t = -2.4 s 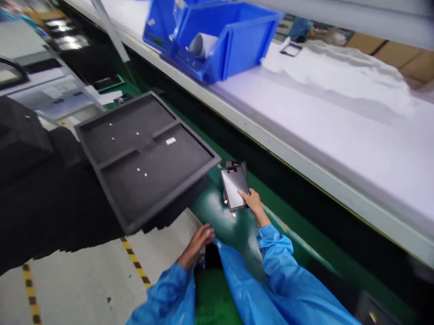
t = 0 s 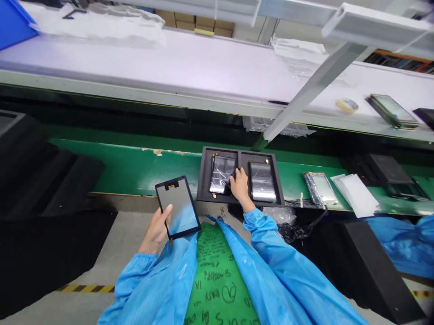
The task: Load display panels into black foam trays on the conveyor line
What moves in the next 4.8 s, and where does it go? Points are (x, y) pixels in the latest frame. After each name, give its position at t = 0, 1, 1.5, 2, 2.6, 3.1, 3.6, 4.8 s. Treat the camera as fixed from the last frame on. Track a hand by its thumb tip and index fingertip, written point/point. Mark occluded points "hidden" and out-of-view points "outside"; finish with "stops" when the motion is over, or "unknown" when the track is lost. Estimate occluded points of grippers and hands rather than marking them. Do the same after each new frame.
black foam tray: (7, 125) outside outside (205, 167) (245, 180) (242, 179) (240, 177) (249, 181)
silver-backed display panel: (178, 208) (95, 243) (61, 271) (119, 210) (210, 192) (209, 189) hidden (267, 179)
left hand: (173, 206)/(173, 204) (75, 249)/(86, 241) (47, 276)/(53, 282) (120, 207)/(130, 212) (205, 189)/(205, 188) (204, 186)/(204, 185) unknown
right hand: (230, 177)/(233, 169) outside outside (257, 210)/(247, 206) (284, 193)/(287, 183) unknown

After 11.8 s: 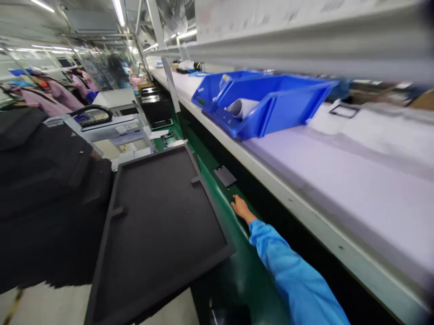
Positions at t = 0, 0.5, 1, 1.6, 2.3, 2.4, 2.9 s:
silver-backed display panel: (225, 176) (226, 177) (263, 243) hidden hidden hidden hidden
right hand: (233, 202)/(234, 196) (225, 186)/(227, 181) (278, 251)/(274, 248) unknown

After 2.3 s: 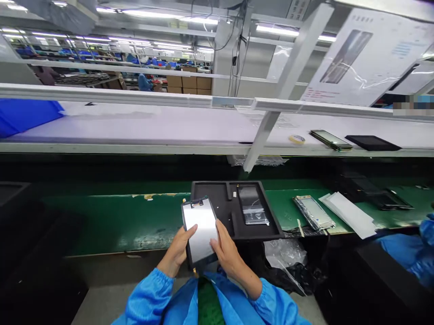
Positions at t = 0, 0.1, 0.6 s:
silver-backed display panel: (201, 230) (214, 218) (217, 209)
left hand: (198, 225)/(198, 221) (210, 215)/(207, 211) (214, 205)/(207, 201)
right hand: (213, 239)/(215, 220) (227, 235)/(227, 218) (254, 234)/(247, 226)

